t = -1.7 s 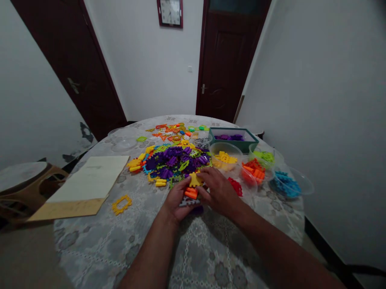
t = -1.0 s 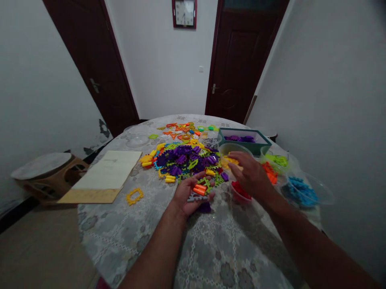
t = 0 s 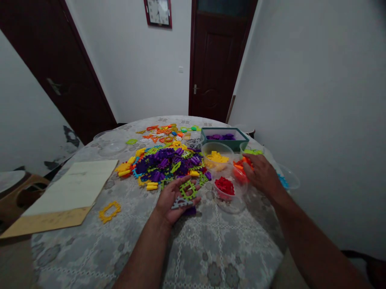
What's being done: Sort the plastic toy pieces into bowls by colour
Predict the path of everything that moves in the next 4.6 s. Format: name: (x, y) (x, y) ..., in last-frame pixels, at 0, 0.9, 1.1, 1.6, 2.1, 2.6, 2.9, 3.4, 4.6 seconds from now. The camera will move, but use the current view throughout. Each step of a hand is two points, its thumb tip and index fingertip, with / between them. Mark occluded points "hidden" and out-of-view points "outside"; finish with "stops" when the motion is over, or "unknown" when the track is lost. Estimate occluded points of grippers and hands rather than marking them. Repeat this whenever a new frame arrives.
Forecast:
grey toothed piece: (183, 203) (180, 203) (178, 204) (198, 173) (193, 150) hidden hidden hidden hidden
green square frame piece: (189, 189) (187, 190) (186, 188) (184, 187) (182, 187) (193, 186) (238, 149) hidden hidden
left hand: (183, 180)/(189, 177) (178, 178)/(189, 178) (179, 178)/(188, 178) (184, 187)/(183, 180) (177, 181)/(179, 178) (181, 180)/(185, 176) (172, 177)/(177, 175) (156, 177)/(160, 175) (158, 210)/(137, 194)
right hand: (245, 166)/(240, 160) (201, 210)/(192, 203) (186, 209)/(180, 206) (202, 176)/(203, 181) (199, 153)/(195, 152) (200, 184)/(196, 179) (243, 152)/(241, 148) (205, 191)/(198, 180) (183, 223)/(184, 195)

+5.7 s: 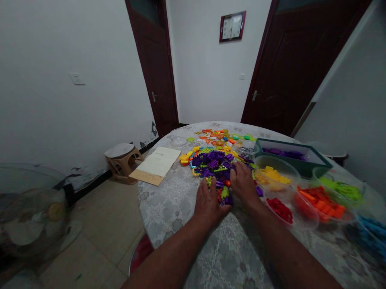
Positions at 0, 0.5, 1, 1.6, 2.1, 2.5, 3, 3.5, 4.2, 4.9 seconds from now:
purple gear ring: hidden hidden hidden hidden hidden hidden (243, 172) (237, 175) (286, 140) hidden
orange tube piece: hidden hidden hidden hidden hidden hidden (219, 163) (219, 164) (232, 170) (250, 174)
orange tube piece: hidden hidden hidden hidden hidden hidden (214, 183) (215, 186) (222, 191) (225, 194)
green solid gear piece: hidden hidden hidden hidden hidden hidden (212, 165) (213, 169) (224, 173) (230, 177)
left hand: (228, 207)/(215, 179) (220, 197)/(213, 175) (217, 194)/(217, 179) (226, 200)/(225, 183) (221, 192)/(225, 181) (217, 184)/(221, 173) (217, 169)/(215, 167) (216, 171)/(217, 167) (226, 176)/(226, 174) (231, 179)/(233, 177)
right hand: (233, 171)/(230, 163) (217, 180)/(217, 178) (222, 192)/(221, 185) (232, 186)/(227, 182) (233, 186)/(228, 182) (240, 182)/(234, 178) (239, 181)/(233, 179) (237, 181)/(234, 173) (292, 147)/(294, 139) (256, 178)/(252, 177)

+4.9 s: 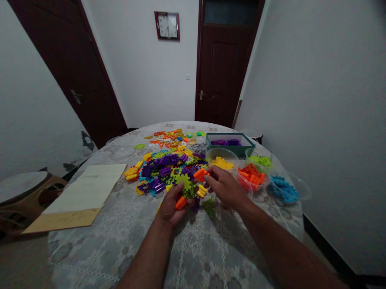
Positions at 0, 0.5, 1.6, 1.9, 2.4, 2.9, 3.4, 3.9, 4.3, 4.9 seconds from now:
orange tube piece: (200, 174) (259, 163) hidden hidden hidden hidden hidden hidden hidden hidden
green solid gear piece: (184, 182) (185, 182) (191, 186) (192, 184) (201, 177) (232, 168) hidden hidden hidden hidden
green toothed frame pieces: (209, 207) (209, 207) (209, 207) (209, 207) (209, 207) (209, 207) (209, 207) (209, 207) (203, 221) (242, 196)
right hand: (206, 176)/(202, 176) (262, 164)/(261, 162) (195, 195)/(195, 179) (198, 191)/(199, 178) (206, 185)/(207, 172) (241, 171)/(238, 160) (276, 157)/(273, 150) (222, 228)/(207, 207) (210, 225)/(205, 210) (248, 194)/(244, 196)

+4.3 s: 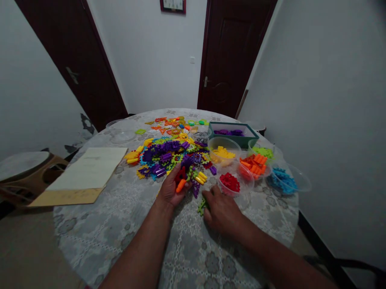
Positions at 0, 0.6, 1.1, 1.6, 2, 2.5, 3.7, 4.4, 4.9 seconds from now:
orange tube piece: (180, 185) (181, 186) (181, 186) (183, 188) (183, 190) (185, 190) (184, 191) stops
green toothed frame pieces: (203, 206) (243, 184) (260, 149) hidden hidden hidden hidden hidden hidden
purple solid gear piece: (187, 162) (187, 163) (188, 163) (191, 165) (193, 166) (214, 152) hidden hidden hidden
green toothed piece: (189, 174) (190, 174) (190, 175) (193, 176) (194, 181) (196, 181) (215, 173) (265, 152) hidden
red toothed piece: (181, 174) (181, 175) (182, 175) (184, 177) (186, 179) (189, 179) (192, 184) (191, 185) (192, 189)
left hand: (181, 165)/(184, 166) (182, 166)/(185, 165) (183, 166)/(184, 165) (184, 166)/(187, 167) (187, 168)/(194, 169) (188, 168)/(196, 170) (189, 169)/(197, 170) (185, 168)/(198, 170) (191, 169)/(200, 174)
right hand: (208, 209)/(204, 196) (249, 183)/(244, 185) (263, 143)/(264, 143) (252, 146)/(246, 145) (202, 170)/(196, 162) (219, 148)/(216, 145) (223, 172)/(219, 171) (274, 146)/(272, 142) (226, 171)/(220, 165)

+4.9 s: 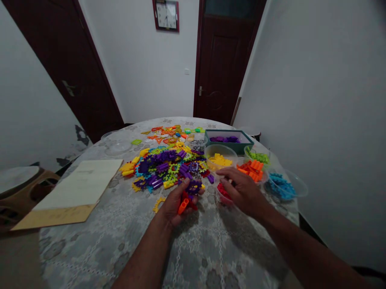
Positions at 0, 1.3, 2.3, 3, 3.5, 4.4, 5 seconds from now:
orange tube piece: (183, 206) (182, 204) (184, 204) (184, 202) (184, 207) (257, 165) hidden
purple toothed piece: (194, 187) (232, 141) hidden hidden hidden hidden hidden
red toothed piece: (191, 200) (189, 199) (188, 199) (222, 190) hidden hidden hidden
purple tube piece: hidden hidden hidden (190, 197) (189, 192) (187, 182) (201, 184)
left hand: (189, 180)/(198, 184) (184, 176)/(196, 183) (185, 176)/(194, 186) (182, 175)/(195, 183) (184, 175)/(196, 184) (193, 186)/(191, 173) (203, 188)/(203, 186)
right hand: (224, 180)/(217, 174) (235, 147)/(234, 140) (193, 192)/(190, 193) (226, 191)/(222, 188) (188, 214)/(182, 202) (265, 171)/(264, 166) (252, 183)/(245, 179)

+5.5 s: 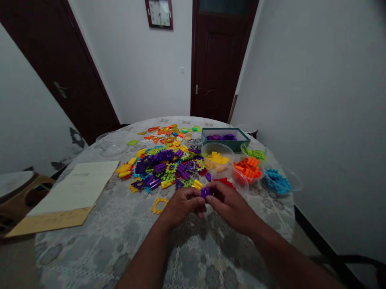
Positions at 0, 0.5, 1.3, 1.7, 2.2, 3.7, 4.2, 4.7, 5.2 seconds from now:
purple tube piece: (206, 193) (223, 157) hidden hidden hidden hidden hidden hidden hidden
handful of mixed toy pieces: hidden hidden (175, 192) (173, 194) (173, 201) (180, 194) (181, 186) stops
left hand: (207, 200)/(205, 204) (170, 174)/(172, 181) (148, 180)/(144, 173) (159, 183)/(150, 178) (166, 183)/(158, 179) (171, 182)/(163, 178) (180, 186)/(175, 180) (177, 186)/(176, 181) (176, 183)/(177, 180)
right hand: (208, 198)/(205, 193) (226, 159)/(224, 157) (181, 201)/(186, 179) (177, 207)/(181, 183) (172, 226)/(174, 190) (186, 203)/(182, 185) (187, 200)/(184, 184) (185, 193)/(182, 184) (191, 183)/(189, 179)

